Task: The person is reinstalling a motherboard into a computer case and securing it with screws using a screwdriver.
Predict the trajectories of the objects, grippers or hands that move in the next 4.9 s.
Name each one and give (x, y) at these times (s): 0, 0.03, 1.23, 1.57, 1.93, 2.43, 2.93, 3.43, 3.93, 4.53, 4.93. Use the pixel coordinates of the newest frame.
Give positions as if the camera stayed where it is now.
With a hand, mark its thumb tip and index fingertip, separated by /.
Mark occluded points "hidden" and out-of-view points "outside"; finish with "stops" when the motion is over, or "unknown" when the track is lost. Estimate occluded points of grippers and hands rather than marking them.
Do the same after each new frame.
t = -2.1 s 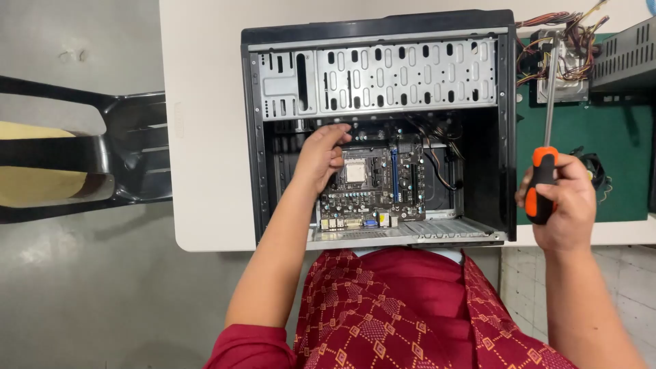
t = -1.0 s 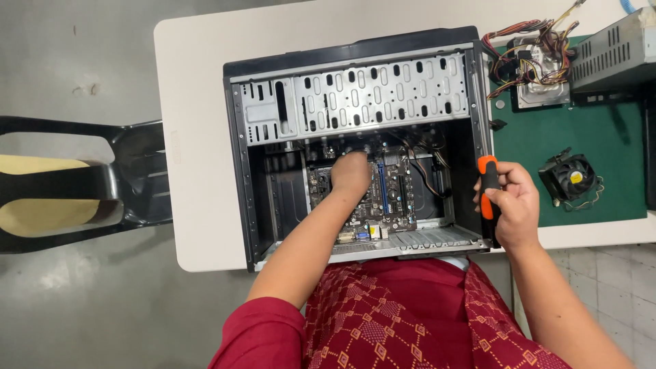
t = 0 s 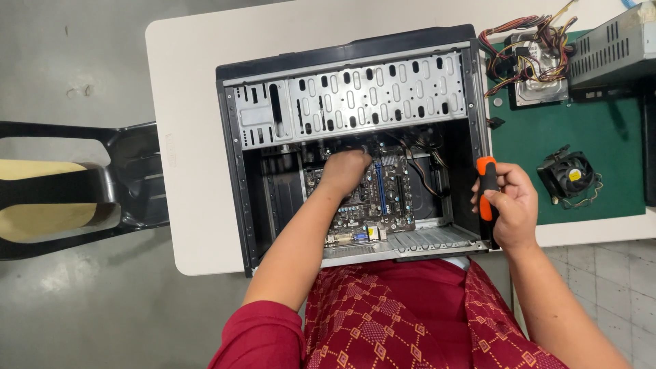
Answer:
orange and black screwdriver: (486, 164) (486, 164) (418, 196) (423, 201) (427, 200) (449, 200) (428, 213) (426, 211) (434, 209) stops
small silver screw: hidden hidden hidden hidden hidden hidden (354, 164) (356, 160) (360, 158) (360, 156) (366, 153)
left hand: (350, 172)/(357, 174) (349, 172)/(357, 174) (352, 163)/(353, 160) (358, 151)/(360, 160) (360, 148)/(359, 167) (346, 141)/(372, 135) (354, 151)/(372, 133) (357, 149)/(374, 134) (358, 147)/(377, 135) (357, 152)/(378, 141) (362, 150)/(382, 146)
right hand: (490, 195)/(485, 174) (490, 195)/(484, 174) (433, 219)/(431, 195) (439, 228)/(436, 201) (444, 226)/(440, 197) (479, 240)/(479, 207) (459, 248)/(456, 226) (453, 244)/(451, 224) (465, 245)/(463, 224) stops

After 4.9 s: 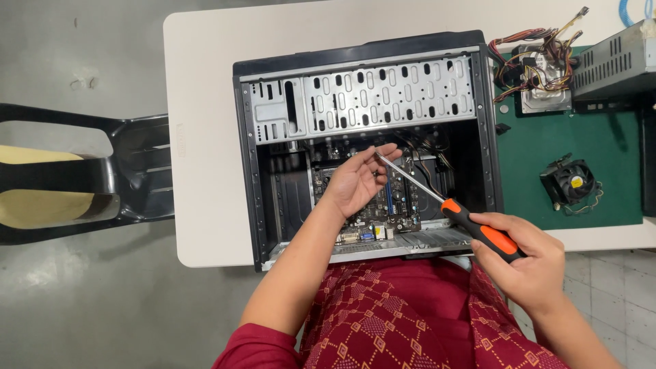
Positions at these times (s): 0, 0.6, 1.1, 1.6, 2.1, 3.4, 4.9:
orange and black screwdriver: (449, 206) (449, 209) (452, 211) (472, 208) (486, 234) (464, 234) (459, 231)
small silver screw: (377, 153) (375, 156) (378, 163) (390, 147) (427, 212) (420, 220) (419, 221)
left hand: (374, 149)/(393, 147) (370, 153)/(392, 152) (374, 158)/(395, 159) (362, 147)/(384, 151) (377, 157)/(385, 171) (364, 162)/(351, 183) (354, 161)/(341, 175)
right hand: (476, 240)/(477, 221) (476, 243)/(477, 223) (480, 244)/(480, 225) (502, 245)/(506, 224) (519, 259)/(536, 238) (481, 248)/(488, 239) (474, 243)/(481, 235)

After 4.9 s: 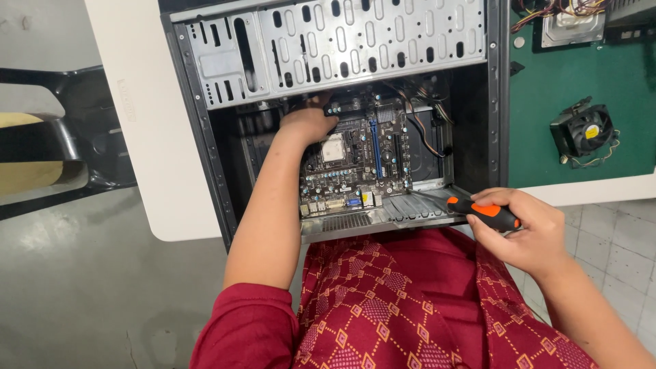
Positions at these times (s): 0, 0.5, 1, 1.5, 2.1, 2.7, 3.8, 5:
orange and black screwdriver: (454, 203) (447, 204) (433, 208) (435, 208) (427, 200) (429, 206) (437, 208) (428, 210)
left hand: (335, 116)/(322, 132) (336, 116)/(322, 132) (343, 116)/(324, 142) (340, 117)/(324, 144) (342, 128)/(325, 125) (339, 116)/(327, 143) stops
right hand: (471, 216)/(480, 208) (460, 229)/(467, 214) (433, 231)/(468, 224) (452, 236)/(457, 219) (433, 225)/(441, 212) (432, 218)/(463, 217) (447, 216)/(476, 218) (429, 225)/(455, 215)

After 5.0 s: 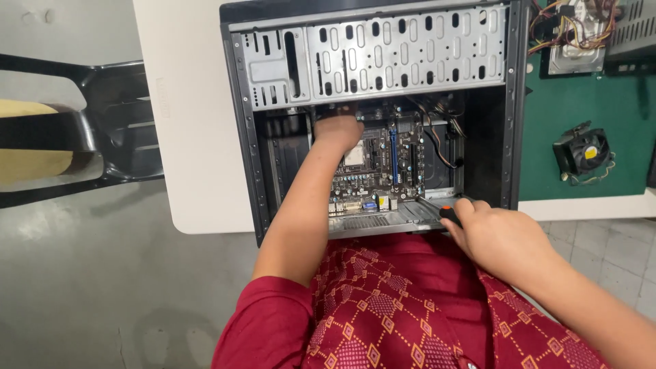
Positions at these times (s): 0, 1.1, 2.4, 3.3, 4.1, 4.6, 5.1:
left hand: (359, 123)/(351, 147) (359, 122)/(351, 146) (364, 132)/(349, 130) (363, 131)/(348, 130) (363, 131)/(348, 128) (363, 130)/(348, 126) (361, 122)/(350, 147)
right hand: (445, 226)/(469, 218) (480, 231)/(461, 216) (464, 229)/(462, 214) (472, 226)/(471, 214) (462, 217)/(476, 204) (468, 207)/(468, 205) (485, 226)/(480, 219)

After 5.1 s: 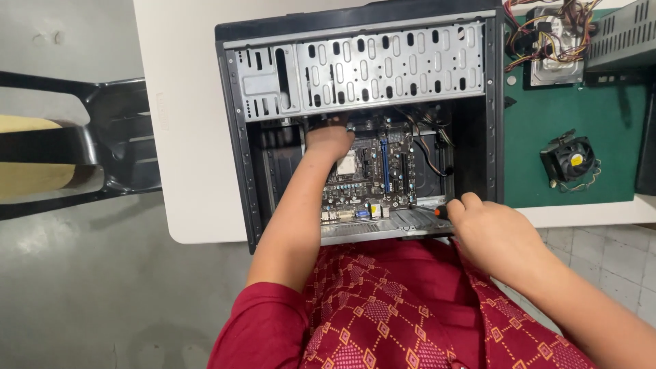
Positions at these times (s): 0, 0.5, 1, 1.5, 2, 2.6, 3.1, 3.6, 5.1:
orange and black screwdriver: (438, 212) (440, 213) (483, 187) (467, 193) (455, 192) (457, 193) (476, 187) (473, 185) (461, 207)
handful of small screws: hidden hidden (372, 148) (371, 146) (373, 147) (376, 151) (376, 151) (376, 150) (357, 144)
small silver screw: hidden hidden hidden hidden hidden (382, 151) (390, 137) (391, 135) (401, 192)
left hand: (352, 132)/(341, 156) (352, 132)/(342, 155) (376, 119)/(399, 113) (367, 128)/(389, 113) (373, 126)/(398, 119) (375, 126)/(401, 122) (381, 131)/(399, 130) (385, 129)/(398, 132) (356, 121)/(373, 122)
right hand: (472, 230)/(466, 224) (442, 219)/(468, 220) (521, 210)/(529, 201) (505, 219)/(511, 208) (487, 215)/(495, 204) (488, 217)/(496, 205) (509, 210)/(517, 201) (505, 208)/(511, 199) (491, 219)/(501, 206)

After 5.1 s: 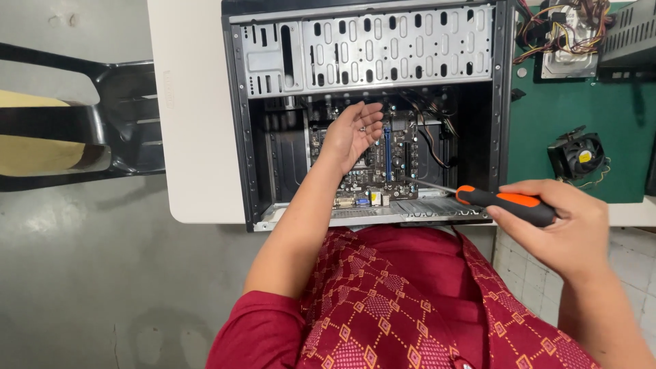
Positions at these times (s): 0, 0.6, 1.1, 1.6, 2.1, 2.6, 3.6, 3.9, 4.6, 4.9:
orange and black screwdriver: (464, 194) (438, 199) (432, 200) (424, 198) (416, 196) (406, 205) (408, 195) (408, 202) (401, 202) (401, 201)
small silver screw: (404, 177) (395, 193) (395, 193) (393, 190) (393, 190) (391, 194) stops
right hand: (494, 207)/(506, 194) (453, 209)/(460, 200) (444, 211)/(451, 200) (432, 213)/(431, 195) (423, 217)/(426, 203) (411, 227)/(416, 210) (411, 207)/(428, 197) (413, 217)/(425, 202) (401, 217)/(413, 204) (402, 216)/(417, 207)

